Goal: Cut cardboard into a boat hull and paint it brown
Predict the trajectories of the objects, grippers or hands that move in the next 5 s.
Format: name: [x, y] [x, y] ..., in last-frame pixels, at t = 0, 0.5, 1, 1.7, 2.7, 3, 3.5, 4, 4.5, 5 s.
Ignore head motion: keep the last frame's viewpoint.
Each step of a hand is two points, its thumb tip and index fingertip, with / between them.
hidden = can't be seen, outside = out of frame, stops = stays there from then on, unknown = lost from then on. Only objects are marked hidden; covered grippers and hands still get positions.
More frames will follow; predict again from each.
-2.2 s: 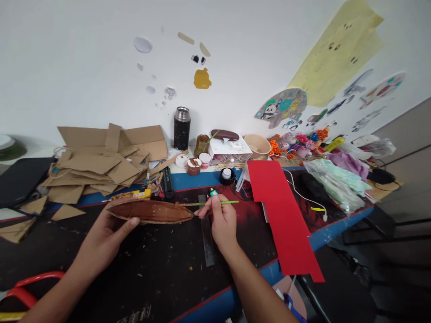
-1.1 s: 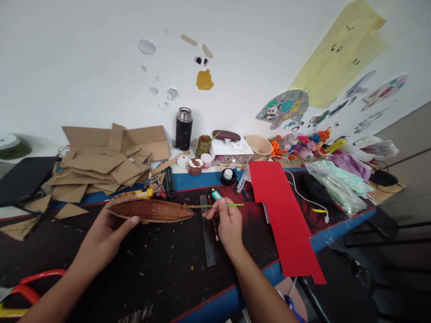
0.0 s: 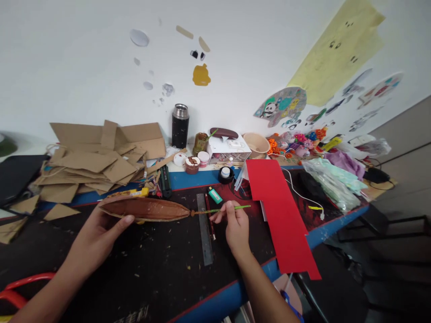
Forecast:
green-handled paintbrush: [220, 210] [216, 213] [210, 212] [197, 211] [190, 207] [197, 209] [193, 208] stops
right hand: [229, 200]/[221, 211] [226, 202]/[217, 214] [221, 199]/[212, 211] [212, 196]/[202, 208] [204, 193]/[195, 205] [209, 195]/[201, 206] [205, 193]/[196, 205] stops

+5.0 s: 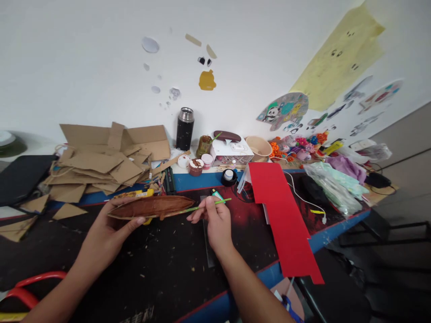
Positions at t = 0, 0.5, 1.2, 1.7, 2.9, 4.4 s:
green-handled paintbrush: [196, 209] [198, 209] [209, 206] [213, 203] [218, 205] [217, 204]
right hand: [209, 195]/[199, 206] [211, 195]/[202, 206] [221, 195]/[212, 204] [224, 193]/[216, 202] [229, 197]/[220, 205] [229, 195]/[220, 206]

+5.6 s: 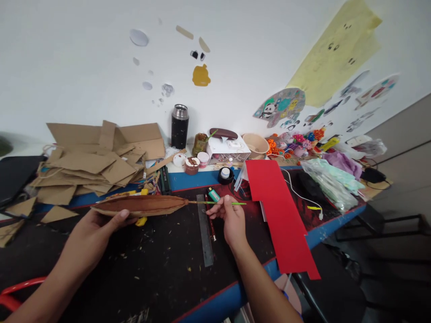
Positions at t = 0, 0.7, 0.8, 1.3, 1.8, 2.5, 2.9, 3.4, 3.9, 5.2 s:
brown cardboard boat hull: [140, 206] [141, 206] [141, 207] [143, 207] [145, 206] [147, 205] [157, 199] [160, 200] [163, 203] [162, 205]
green-handled paintbrush: [215, 203] [207, 207] [210, 206] [210, 207] [209, 208] [210, 209] [207, 205] [201, 206] [194, 209] [198, 211]
left hand: [134, 208]/[129, 206] [136, 208]/[129, 204] [135, 208]/[129, 205] [139, 209]/[132, 206] [135, 210]/[134, 194] [108, 201]/[126, 191] [122, 202]/[134, 193] [131, 207]/[137, 198] [134, 209]/[138, 202] [133, 207]/[138, 204]
right hand: [226, 195]/[218, 204] [218, 197]/[208, 208] [221, 196]/[212, 207] [220, 197]/[211, 208] [222, 198]/[212, 209] [221, 199]/[212, 209] [220, 196]/[211, 206] [216, 195]/[205, 207] [209, 198]/[198, 211] [209, 199]/[200, 212]

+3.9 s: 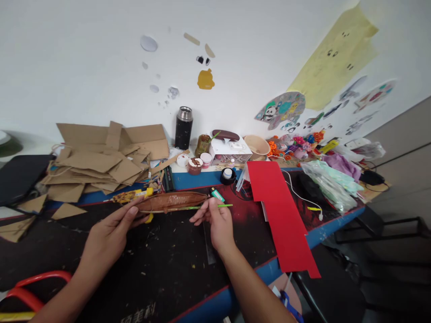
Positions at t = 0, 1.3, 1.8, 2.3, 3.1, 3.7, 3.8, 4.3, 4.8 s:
green-handled paintbrush: [199, 207] [202, 209] [195, 210] [191, 209] [185, 210] [185, 208] [183, 208] [181, 208] [192, 212]
right hand: [213, 197]/[202, 209] [213, 198]/[204, 211] [205, 198]/[194, 212] [202, 197]/[191, 211] [194, 197]/[184, 212] [196, 195]/[186, 210] [194, 195]/[184, 210] [192, 196]/[181, 210] [204, 199]/[195, 213]

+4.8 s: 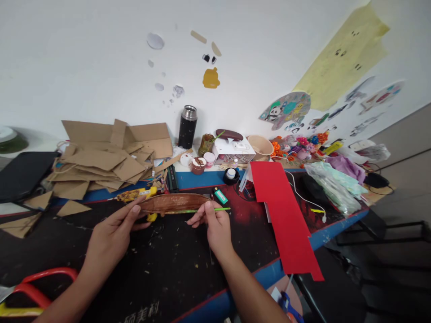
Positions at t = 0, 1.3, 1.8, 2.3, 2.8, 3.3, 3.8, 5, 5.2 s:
brown cardboard boat hull: [172, 204] [172, 202] [172, 203] [185, 207] stops
green-handled paintbrush: [196, 212] [219, 212] [220, 213] [220, 210] [220, 215] [221, 217] [218, 219] [220, 222] [221, 222]
left hand: [146, 204]/[147, 202] [146, 203]/[149, 201] [145, 203]/[147, 201] [155, 205]/[156, 202] [26, 175]/[3, 164] [59, 171]/[11, 168] [67, 167]/[13, 164] [152, 199]/[152, 193] [158, 196]/[158, 196]
right hand: [208, 200]/[198, 213] [229, 203]/[220, 214] [232, 203]/[222, 213] [233, 200]/[222, 210] [237, 205]/[227, 216] [236, 207]/[227, 218] [233, 209]/[224, 220] [237, 210]/[227, 221] [239, 211]/[228, 221]

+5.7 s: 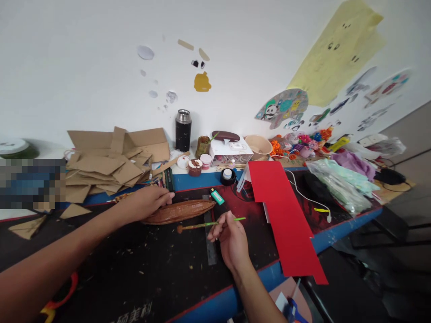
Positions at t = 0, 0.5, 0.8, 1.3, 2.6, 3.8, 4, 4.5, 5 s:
brown cardboard boat hull: [178, 212] [179, 220] [179, 224] [180, 230] [169, 208] [158, 218] stops
green-handled paintbrush: [211, 224] [208, 225] [196, 224] [190, 224] [205, 215] [203, 205] [203, 206] [201, 206] [199, 207]
left hand: [175, 193]/[168, 206] [183, 206]/[179, 215] [184, 206]/[178, 216] [188, 211]/[181, 220] [167, 204]/[170, 201] [159, 205]/[158, 200] [160, 205]/[161, 201] [156, 202]/[168, 204] [155, 206]/[169, 204]
right hand: [230, 211]/[220, 223] [227, 209]/[217, 223] [214, 204]/[204, 219] [209, 202]/[202, 217] [222, 200]/[216, 213] [221, 194]/[212, 204] [222, 195]/[212, 205] [219, 195]/[210, 205] [217, 196]/[208, 207]

